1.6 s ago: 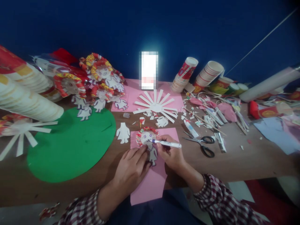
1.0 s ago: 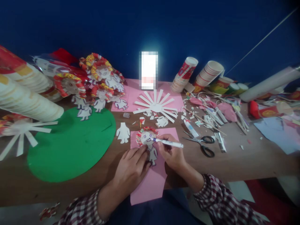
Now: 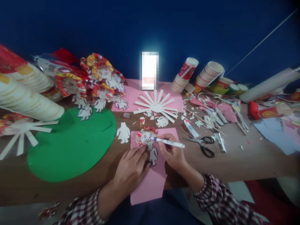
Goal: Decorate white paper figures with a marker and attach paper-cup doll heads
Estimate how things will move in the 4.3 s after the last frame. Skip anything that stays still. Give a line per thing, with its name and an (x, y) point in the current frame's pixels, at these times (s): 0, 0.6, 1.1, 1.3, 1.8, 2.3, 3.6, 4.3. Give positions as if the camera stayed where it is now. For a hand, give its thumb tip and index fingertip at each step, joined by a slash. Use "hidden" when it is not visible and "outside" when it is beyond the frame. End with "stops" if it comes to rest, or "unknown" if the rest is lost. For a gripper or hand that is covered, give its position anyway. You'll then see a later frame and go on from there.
white marker with purple tip: (170, 142) (170, 148) (174, 145) (177, 146) (175, 147) (171, 147) (177, 141) (179, 145)
paper doll with red paper-cup head: (150, 144) (149, 144) (149, 144) (150, 145) (150, 147) (151, 147) (159, 146) (159, 146)
left hand: (148, 161)/(149, 153) (147, 161)/(149, 154) (147, 160)/(150, 153) (146, 161)/(149, 157) (143, 133)/(140, 128) (145, 130)/(143, 126) (159, 142)/(152, 126) (159, 146)/(156, 133)
right hand: (160, 142)/(159, 140) (160, 147)/(160, 146) (164, 142)/(164, 142) (167, 140)/(164, 137) (170, 139)/(165, 134) (167, 142)/(164, 134) (167, 143)/(170, 130) (167, 148)/(170, 132)

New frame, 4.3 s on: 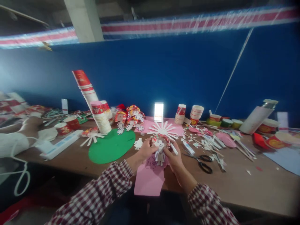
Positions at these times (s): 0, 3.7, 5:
white marker with purple tip: (173, 148) (166, 137) (177, 129)
paper doll with red paper-cup head: (159, 149) (125, 105) (125, 105)
left hand: (159, 148)/(159, 141) (124, 99)/(122, 98) (137, 141)/(136, 141)
right hand: (164, 147)/(167, 140) (161, 134)/(161, 131) (171, 129)/(170, 134)

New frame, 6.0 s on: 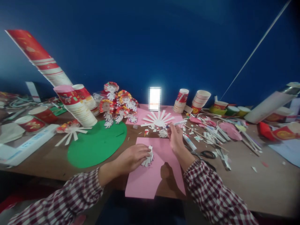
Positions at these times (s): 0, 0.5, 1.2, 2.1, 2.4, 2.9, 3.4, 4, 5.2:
white marker with purple tip: (176, 124) (178, 123) (184, 124) (168, 132) (168, 132) (173, 127) (171, 127) (172, 127) (179, 125)
white paper body cutout: (148, 157) (149, 155) (149, 152) (150, 153) (149, 153) (147, 150) (147, 150) (147, 150) (149, 151)
left hand: (146, 158)/(151, 157) (149, 158)/(152, 155) (150, 153)/(153, 152) (151, 154)/(150, 153) (150, 154)/(150, 153) (139, 135)/(142, 134) (141, 139)/(146, 136) (145, 143)/(148, 143) (148, 154)/(152, 154)
right hand: (170, 121)/(172, 129) (171, 122)/(171, 130) (174, 121)/(175, 125) (158, 130)/(158, 129) (158, 130)/(158, 130) (163, 127)/(162, 130) (162, 126)/(163, 132) (163, 126)/(163, 132) (172, 123)/(172, 130)

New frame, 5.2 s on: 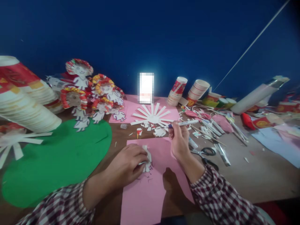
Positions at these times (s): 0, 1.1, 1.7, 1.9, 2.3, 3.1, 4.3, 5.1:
white marker with purple tip: (183, 124) (171, 135) (164, 140) stops
right hand: (174, 120)/(173, 129) (158, 137)/(158, 138) (154, 142)/(154, 144) (154, 143)/(153, 144) (153, 143)/(152, 145) (153, 144)/(152, 146) stops

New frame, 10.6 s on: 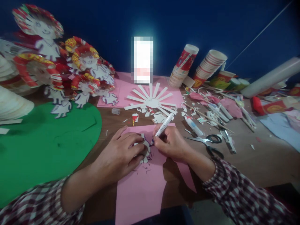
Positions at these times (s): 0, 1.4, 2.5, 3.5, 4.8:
right hand: (155, 139)/(155, 140) (155, 141)/(154, 143) (154, 143)/(153, 146) (155, 141)/(154, 140) (154, 140)/(153, 140)

